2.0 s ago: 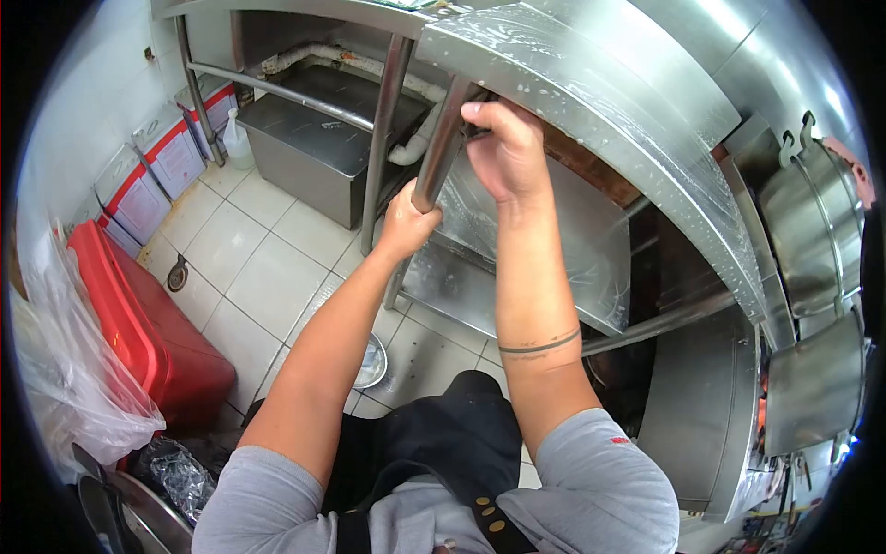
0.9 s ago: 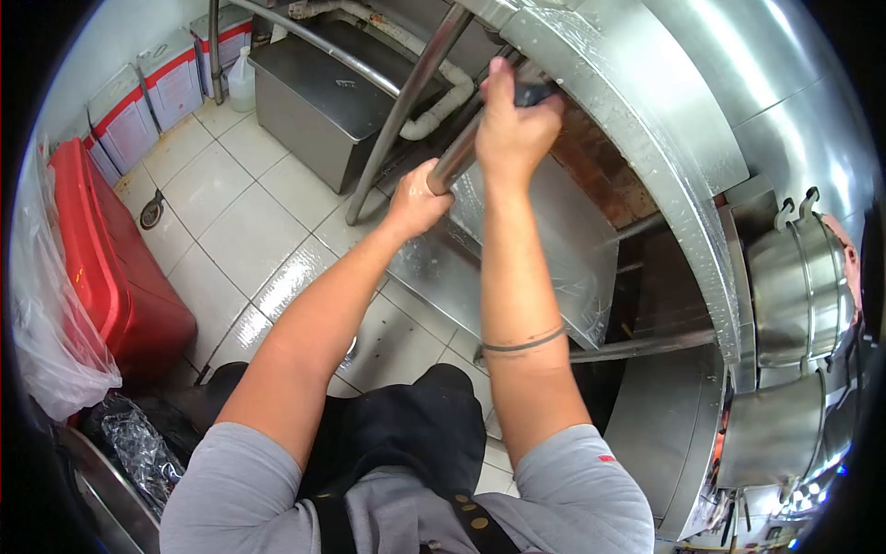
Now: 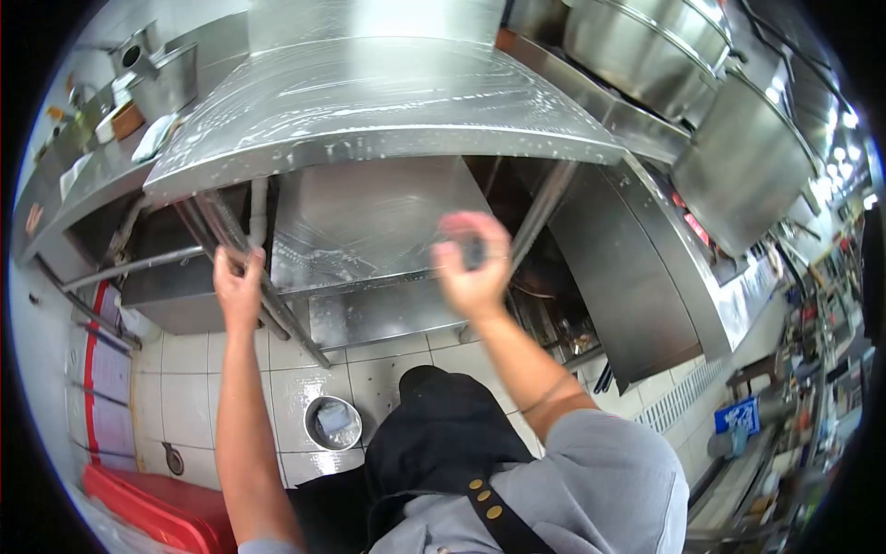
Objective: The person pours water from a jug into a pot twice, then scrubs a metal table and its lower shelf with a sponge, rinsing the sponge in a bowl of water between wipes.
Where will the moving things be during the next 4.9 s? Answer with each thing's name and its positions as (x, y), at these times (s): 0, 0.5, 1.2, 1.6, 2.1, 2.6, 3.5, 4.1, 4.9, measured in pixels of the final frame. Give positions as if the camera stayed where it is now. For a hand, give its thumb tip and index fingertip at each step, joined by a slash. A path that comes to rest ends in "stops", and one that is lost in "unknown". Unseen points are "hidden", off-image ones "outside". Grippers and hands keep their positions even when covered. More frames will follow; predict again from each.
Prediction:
dark scouring sponge: (471, 251) (529, 235) (560, 175) (562, 232) (572, 195) (575, 195) hidden hidden hidden
left hand: (259, 248)/(246, 259) (242, 209)/(233, 213) (240, 212)/(231, 216) (229, 215)/(225, 216) (228, 216)/(225, 217) (229, 216)/(225, 217) (229, 234)/(220, 238) (242, 267)/(222, 259) (255, 282)/(231, 270)
right hand: (444, 243)/(464, 214) (510, 224)/(519, 227) (539, 171)/(546, 169) (558, 217)/(541, 193) (542, 207)/(549, 178) (535, 192)/(556, 180) (505, 260)/(528, 254) (314, 129)/(309, 121) (259, 125)/(268, 114)

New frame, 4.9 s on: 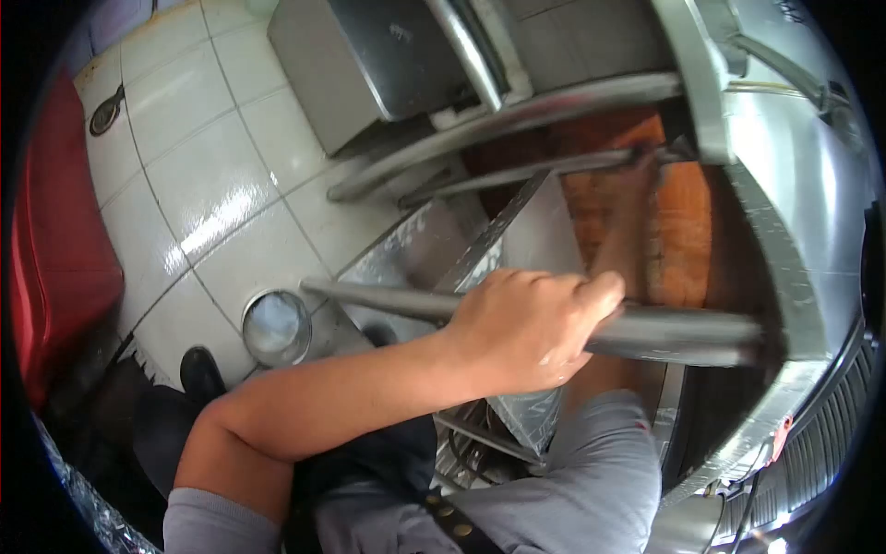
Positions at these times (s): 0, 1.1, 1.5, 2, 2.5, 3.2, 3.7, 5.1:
left hand: (578, 346)/(593, 307) (561, 340)/(571, 306) (551, 333)/(569, 297) (555, 326)/(571, 289) (550, 314)/(571, 265) (550, 313)/(565, 259) (546, 327)/(561, 281) (552, 257)/(551, 226)
right hand: (632, 140)/(635, 139) (581, 143)/(592, 137) (561, 146)/(579, 137) (673, 320)/(680, 317) (652, 320)/(648, 321) (629, 319)/(630, 329) (589, 314)/(593, 325) (271, 333)/(261, 319)

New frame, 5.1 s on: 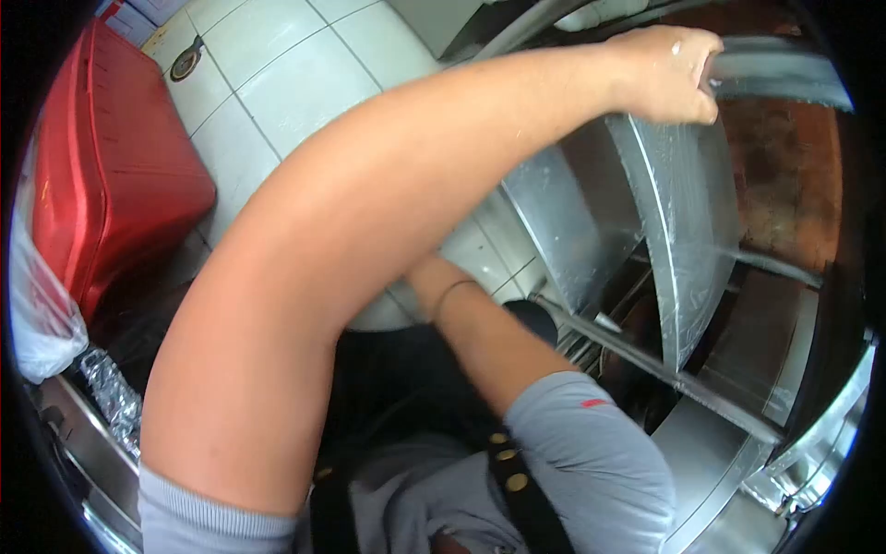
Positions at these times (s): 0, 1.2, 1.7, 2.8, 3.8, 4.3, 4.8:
left hand: (707, 114)/(699, 83) (678, 126)/(679, 104) (401, 138)/(408, 117) (532, 147)/(536, 128) (525, 143)/(529, 127) (523, 142)/(528, 128) (517, 136)/(529, 122)
right hand: (371, 227)/(360, 211) (583, 200)/(601, 185) (595, 170)/(610, 161) (544, 211)/(561, 190) (537, 280)/(560, 247) (545, 247)/(572, 233) (530, 218)/(556, 196)

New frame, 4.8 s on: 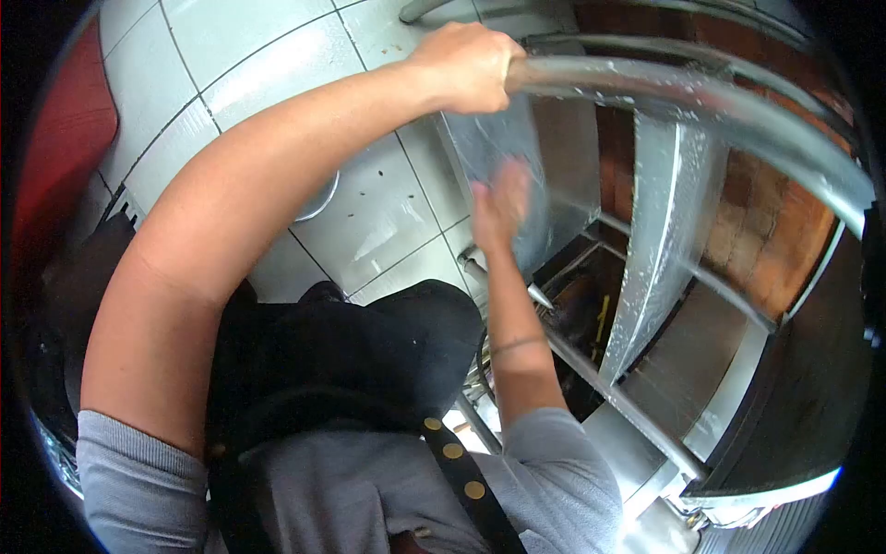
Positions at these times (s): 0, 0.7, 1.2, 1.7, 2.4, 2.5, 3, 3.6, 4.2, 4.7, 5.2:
dark scouring sponge: hidden hidden hidden hidden (521, 237) (525, 246) (535, 229) (508, 133) (470, 107) outside (447, 80)
left hand: (490, 88)/(510, 72) (491, 91)/(503, 74) (486, 96)/(498, 75) (491, 95)/(497, 69) (489, 93)/(501, 67) (489, 94)/(500, 68) (722, 183)/(707, 112) (722, 162)/(709, 120) (728, 158)/(725, 70) (656, 16)/outside (454, 97)/(453, 59)
right hand: (477, 183)/(514, 162) (582, 190)/(591, 199) (472, 221)/(516, 194) (483, 232)/(523, 239) (487, 222)/(530, 229) (521, 216)/(549, 237) (520, 206)/(555, 218) (513, 133)/(523, 112) (459, 115)/(486, 99) (829, 268)/(848, 268) unknown

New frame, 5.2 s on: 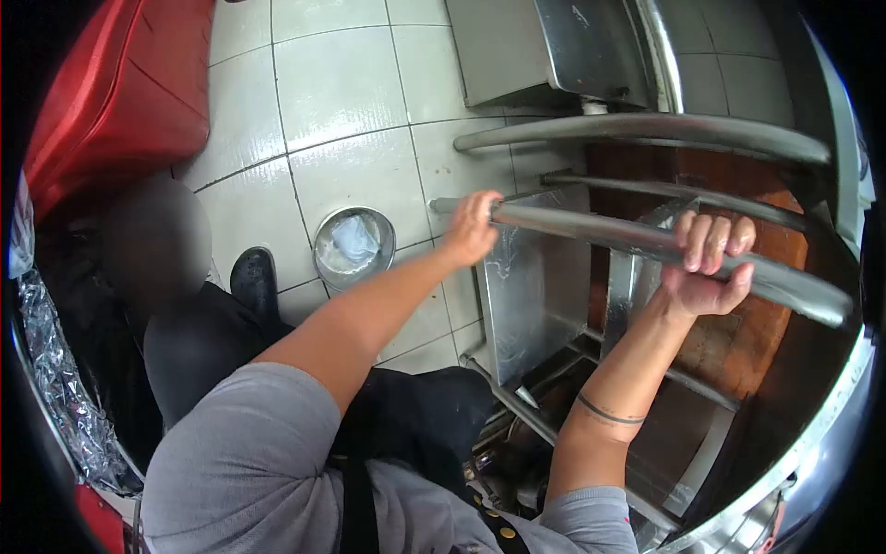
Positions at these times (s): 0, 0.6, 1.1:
left hand: (494, 225)/(498, 197) (458, 197)/(462, 200) (468, 202)/(473, 209)
right hand: (754, 272)/(734, 249) (722, 281)/(712, 253) (718, 281)/(711, 253)

